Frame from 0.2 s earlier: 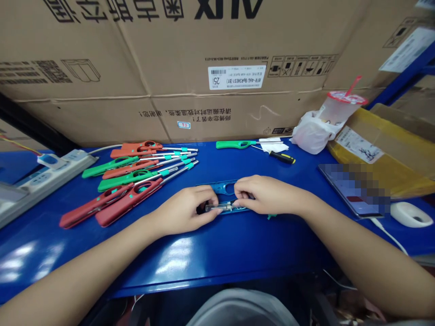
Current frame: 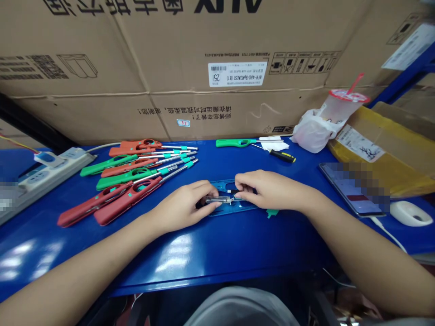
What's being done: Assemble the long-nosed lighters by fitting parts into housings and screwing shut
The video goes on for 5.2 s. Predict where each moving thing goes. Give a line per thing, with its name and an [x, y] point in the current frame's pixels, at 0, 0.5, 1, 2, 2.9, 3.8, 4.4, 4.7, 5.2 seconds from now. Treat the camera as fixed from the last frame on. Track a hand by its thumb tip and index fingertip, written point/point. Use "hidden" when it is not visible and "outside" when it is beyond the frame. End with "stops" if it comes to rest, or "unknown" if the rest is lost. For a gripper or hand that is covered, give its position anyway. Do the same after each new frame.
blue lighter housing cover half: [223, 186] [223, 186] [226, 184] [226, 175] stops
blue lighter housing base half: [229, 208] [236, 207] [234, 214] [234, 214] [237, 219] stops
metal lighter nozzle with wired igniter and clear fuel tank: [235, 198] [253, 192] [248, 190] [251, 192] [252, 192] [252, 192] [249, 197] [248, 198] [243, 196]
small teal plastic trigger: [272, 213] [272, 213] [272, 213] [272, 213] [273, 194] [252, 180] stops
left hand: [219, 204]/[218, 201] [221, 214]/[218, 206] [206, 185]/[212, 180] [216, 199]/[219, 192] [217, 229]/[223, 215] [205, 184]/[214, 176] [216, 202]/[222, 199] stops
right hand: [239, 196]/[244, 196] [275, 196]/[271, 193] [255, 187]/[258, 187] [246, 169]/[246, 173] [271, 198]/[266, 193] [250, 170]/[248, 170] [256, 196]/[260, 199] [249, 189]/[248, 189] [239, 187]/[238, 189]

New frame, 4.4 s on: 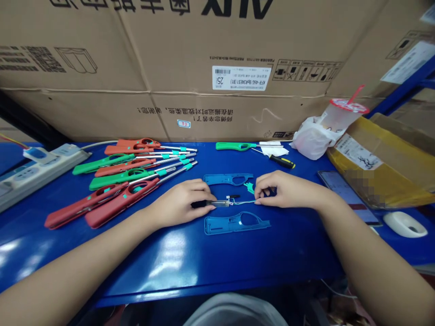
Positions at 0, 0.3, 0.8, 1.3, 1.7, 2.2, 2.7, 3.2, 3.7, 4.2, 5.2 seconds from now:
blue lighter housing base half: [236, 223] [236, 223] [236, 223] [236, 223] [236, 223] [236, 223] [236, 223] [239, 215] [233, 206] [232, 207] [244, 204]
metal lighter nozzle with wired igniter and clear fuel tank: [249, 202] [248, 203] [242, 201] [247, 198] [246, 200] [252, 204] [257, 224] [259, 216] [259, 217] [248, 219] [263, 209]
left hand: [215, 207]/[221, 203] [216, 211]/[222, 203] [217, 209]/[222, 205] [217, 210]/[222, 206] [217, 210]/[221, 202] [216, 206]/[218, 204] [225, 243]/[231, 236] [225, 232]/[230, 220] [218, 216]/[222, 208] [220, 216]/[226, 208] [239, 207]/[240, 207]
right hand: [256, 202]/[259, 204] [249, 194]/[248, 194] [239, 192]/[237, 193] [244, 183]/[244, 181] [243, 188]/[242, 187] [264, 206]/[262, 205] [272, 218]/[274, 220] [273, 212]/[276, 215] [275, 216]/[277, 220] [248, 213]/[249, 211] [278, 213]/[276, 214]

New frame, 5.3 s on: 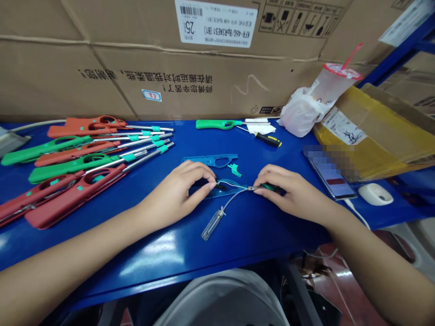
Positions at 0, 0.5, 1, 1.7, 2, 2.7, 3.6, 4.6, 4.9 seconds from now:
blue lighter housing base half: [222, 189] [217, 189] [217, 189] [213, 192] [209, 193] [210, 193] stops
metal lighter nozzle with wired igniter and clear fuel tank: [243, 189] [239, 190] [238, 191] [223, 200] [219, 205] [230, 197] [242, 202] [234, 189] [234, 190]
left hand: [216, 187]/[217, 188] [218, 203]/[220, 184] [212, 195]/[223, 183] [214, 225]/[210, 207] [201, 203]/[207, 196] [203, 204]/[210, 187] [222, 214]/[223, 211] [213, 183]/[212, 182] [210, 188]/[209, 185]
right hand: [258, 191]/[254, 192] [252, 190]/[246, 189] [251, 190]/[247, 191] [224, 192]/[225, 184] [219, 201]/[223, 197] [227, 183]/[230, 191] [259, 203]/[260, 203] [251, 191]/[242, 189] [254, 191]/[243, 191]

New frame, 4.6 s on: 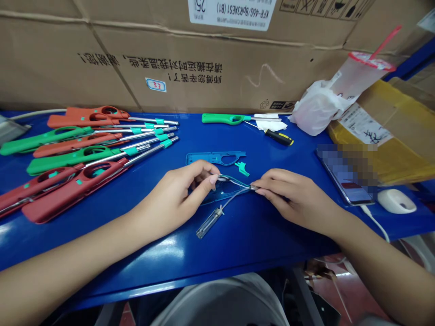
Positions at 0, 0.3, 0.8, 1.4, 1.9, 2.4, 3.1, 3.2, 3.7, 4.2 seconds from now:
blue lighter housing base half: [220, 190] [220, 190] [219, 192] [220, 193] [220, 193] [220, 193] [220, 197] [221, 197] [214, 205] [215, 204]
metal lighter nozzle with wired igniter and clear fuel tank: [243, 189] [243, 191] [240, 190] [240, 191] [241, 191] [240, 192] [242, 198] [242, 198] [230, 205] [233, 208]
left hand: [221, 182]/[219, 181] [218, 188]/[216, 185] [215, 188]/[218, 184] [212, 192]/[224, 187] [214, 191]/[226, 185] [214, 191]/[226, 186] [215, 195]/[227, 190] [215, 197]/[227, 191] [217, 199]/[221, 189] [211, 211]/[221, 193]
right hand: [262, 193]/[250, 190] [265, 193]/[252, 192] [255, 190]/[248, 189] [255, 189]/[248, 191] [257, 188]/[253, 191] [263, 189]/[248, 188] [258, 198]/[254, 199] [256, 199]/[252, 197] [226, 193]/[219, 192] [233, 194]/[223, 197]

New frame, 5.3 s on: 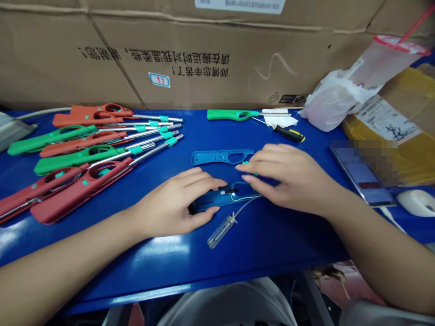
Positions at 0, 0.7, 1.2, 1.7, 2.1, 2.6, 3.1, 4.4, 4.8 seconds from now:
metal lighter nozzle with wired igniter and clear fuel tank: [251, 198] [251, 198] [251, 198] [251, 198] [251, 198] [252, 197] [251, 197] [250, 199] [243, 208]
small teal plastic trigger: [249, 168] [250, 167] [242, 175] [230, 185] [235, 187] [244, 180] [242, 183] [241, 183] [232, 201]
left hand: [217, 207]/[229, 188] [218, 197]/[228, 187] [220, 199]/[229, 188] [227, 191]/[229, 186] [225, 193]/[229, 191] [224, 191]/[226, 189] [223, 192]/[226, 189] [226, 196]/[230, 193] [225, 196]/[229, 193]
right hand: [248, 178]/[239, 175] [253, 173]/[253, 167] [245, 179]/[242, 171] [237, 192]/[237, 193] [233, 187]/[235, 185] [240, 179]/[243, 180] [236, 182]/[239, 183] [235, 180]/[238, 186] [229, 201]/[233, 200]

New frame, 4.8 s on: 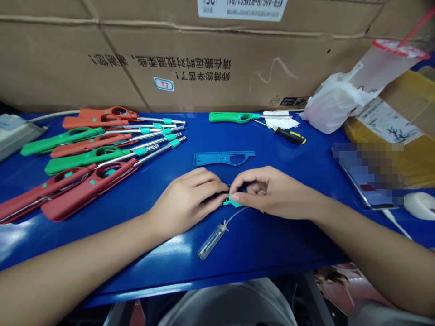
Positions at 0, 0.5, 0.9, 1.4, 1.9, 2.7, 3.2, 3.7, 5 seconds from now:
metal lighter nozzle with wired igniter and clear fuel tank: [244, 208] [251, 204] [251, 204] [252, 202] [252, 202] [251, 200] [248, 202] [242, 205] [240, 203]
small teal plastic trigger: [233, 201] [240, 193] [239, 191] [239, 190] [240, 191] [238, 190] [236, 191] [231, 194] [227, 189]
left hand: [227, 196]/[230, 194] [224, 196]/[233, 192] [221, 193]/[236, 189] [219, 193]/[235, 187] [218, 195]/[233, 190] [218, 197]/[232, 192] [220, 191]/[230, 188] [220, 196]/[228, 193] [216, 191]/[224, 189]
right hand: [230, 201]/[234, 201] [236, 191]/[236, 193] [232, 194]/[234, 190] [231, 191]/[234, 186] [232, 196]/[235, 187] [236, 189]/[234, 190] [232, 193]/[236, 183] [240, 199]/[225, 190] [238, 194]/[233, 199]

